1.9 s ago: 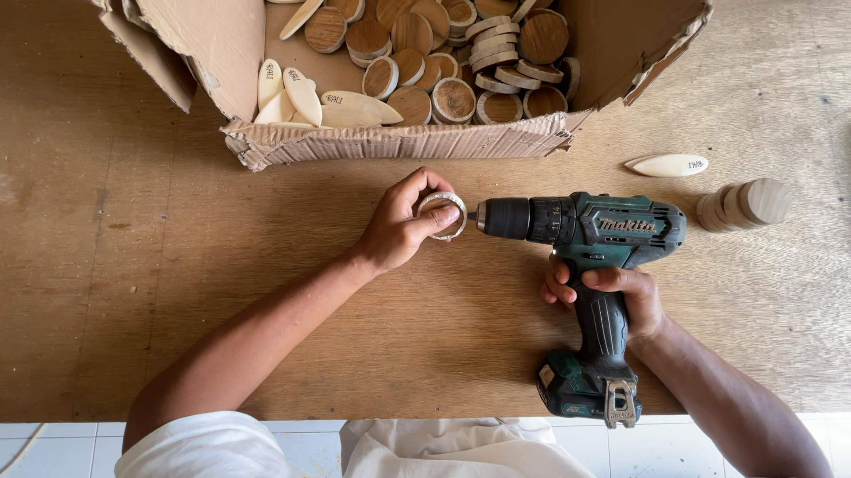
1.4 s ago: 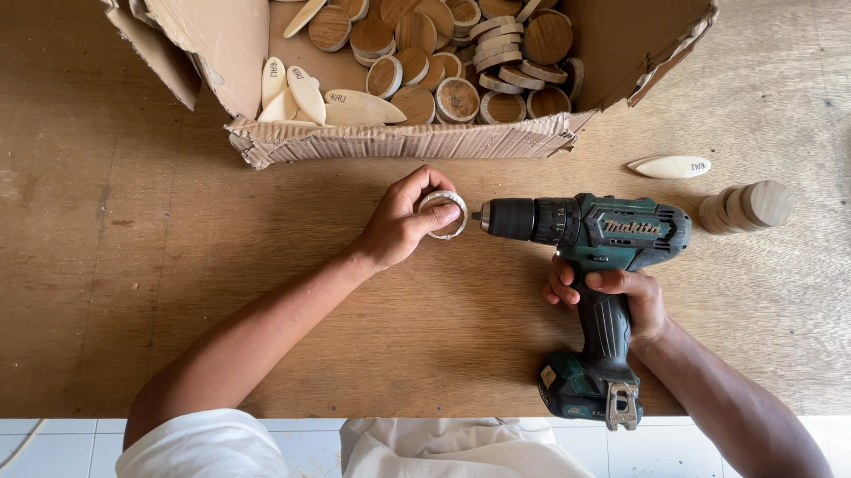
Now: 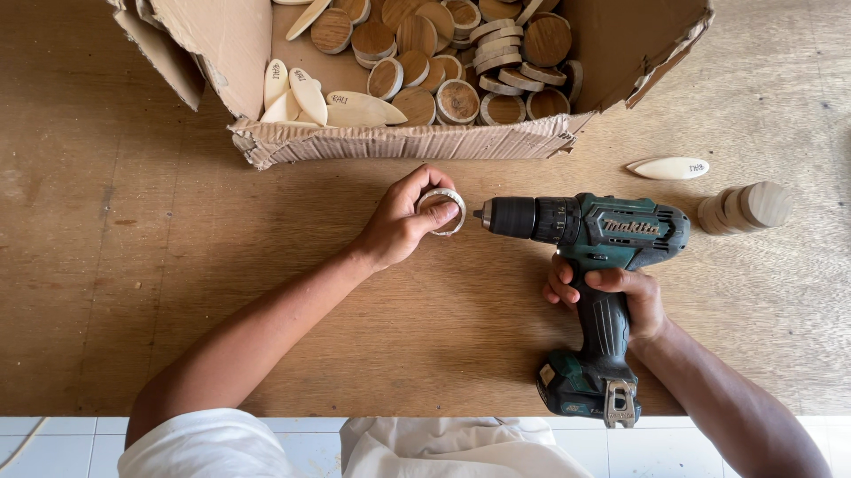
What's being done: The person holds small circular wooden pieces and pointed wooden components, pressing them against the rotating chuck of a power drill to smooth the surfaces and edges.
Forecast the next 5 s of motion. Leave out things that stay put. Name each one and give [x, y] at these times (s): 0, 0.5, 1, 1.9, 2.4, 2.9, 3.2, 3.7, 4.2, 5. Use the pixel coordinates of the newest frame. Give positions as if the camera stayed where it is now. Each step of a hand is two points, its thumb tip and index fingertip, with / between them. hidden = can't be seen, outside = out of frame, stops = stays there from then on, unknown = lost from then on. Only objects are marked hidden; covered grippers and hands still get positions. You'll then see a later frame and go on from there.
round wooden disc with pale rim: [440, 212] [444, 213] [445, 213] [443, 201] [452, 199] [443, 189] [440, 187] [446, 200] [514, 204] [781, 209]
left hand: [454, 205]/[453, 195] [456, 205]/[455, 193] [458, 207]/[457, 195] [454, 197]/[447, 180] [449, 200]/[448, 170] [440, 184]/[436, 157] [435, 176]/[437, 162] [442, 193]/[448, 172] [517, 195]/[530, 175] [781, 200]/[812, 191]
right hand: [598, 278]/[570, 271] [598, 281]/[567, 271] [598, 280]/[567, 272] [600, 275]/[558, 258] [602, 274]/[557, 258] [597, 276]/[557, 255] [597, 274]/[554, 255] [593, 276]/[554, 252] [588, 275]/[556, 252] [589, 274]/[566, 255]

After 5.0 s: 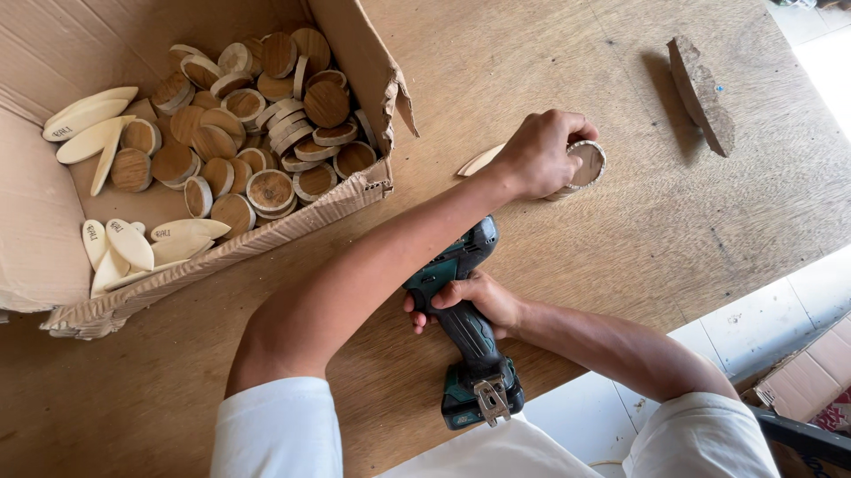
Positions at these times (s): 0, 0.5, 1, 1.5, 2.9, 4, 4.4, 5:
green Makita cordless drill: [441, 275] [445, 273] [441, 278] [423, 276] stops
round wooden disc with pale rim: hidden hidden hidden hidden [274, 275] [288, 282] [295, 294] [288, 291]
left hand: [577, 157]/[596, 141] [590, 189]/[596, 141] [567, 200]/[600, 137] [269, 69]/[273, 76] [278, 282]/[270, 254] [294, 285]/[298, 255] [296, 293]/[298, 287] [287, 289]/[287, 285]

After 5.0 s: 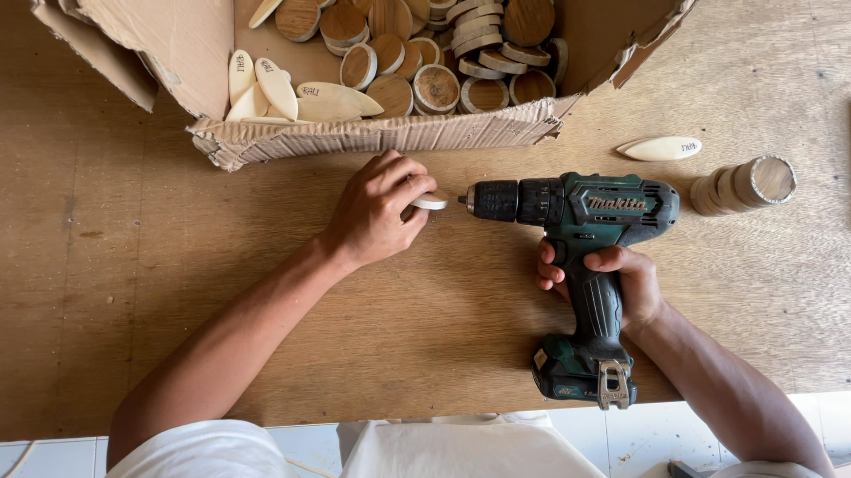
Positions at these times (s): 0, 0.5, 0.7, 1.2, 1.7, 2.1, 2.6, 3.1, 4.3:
right hand: [599, 256]/[549, 248] [598, 258]/[547, 248] [598, 257]/[549, 249] [597, 261]/[552, 250] [598, 265]/[556, 258] [597, 263]/[556, 257] [598, 269]/[555, 260] stops

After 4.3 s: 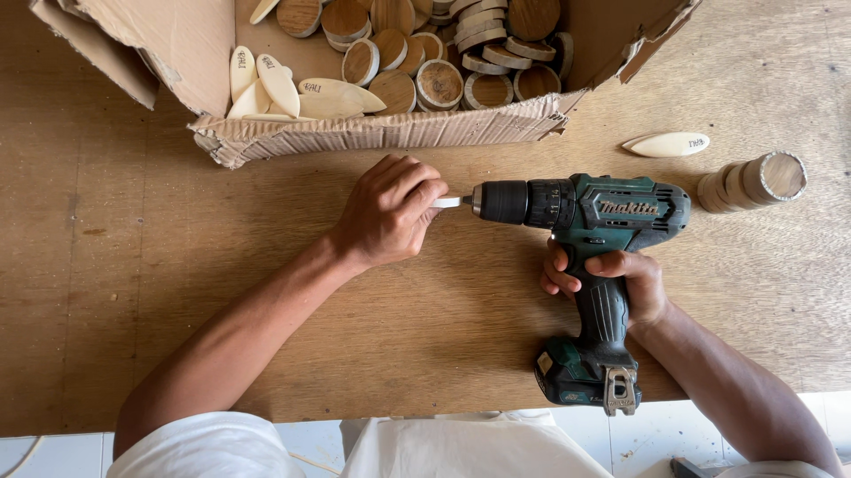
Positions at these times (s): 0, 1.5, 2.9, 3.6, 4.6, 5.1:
round wooden disc with pale rim: [443, 202] [437, 204] [434, 196] stops
right hand: [604, 269]/[561, 260] [601, 259]/[565, 261] [594, 257]/[558, 256] stops

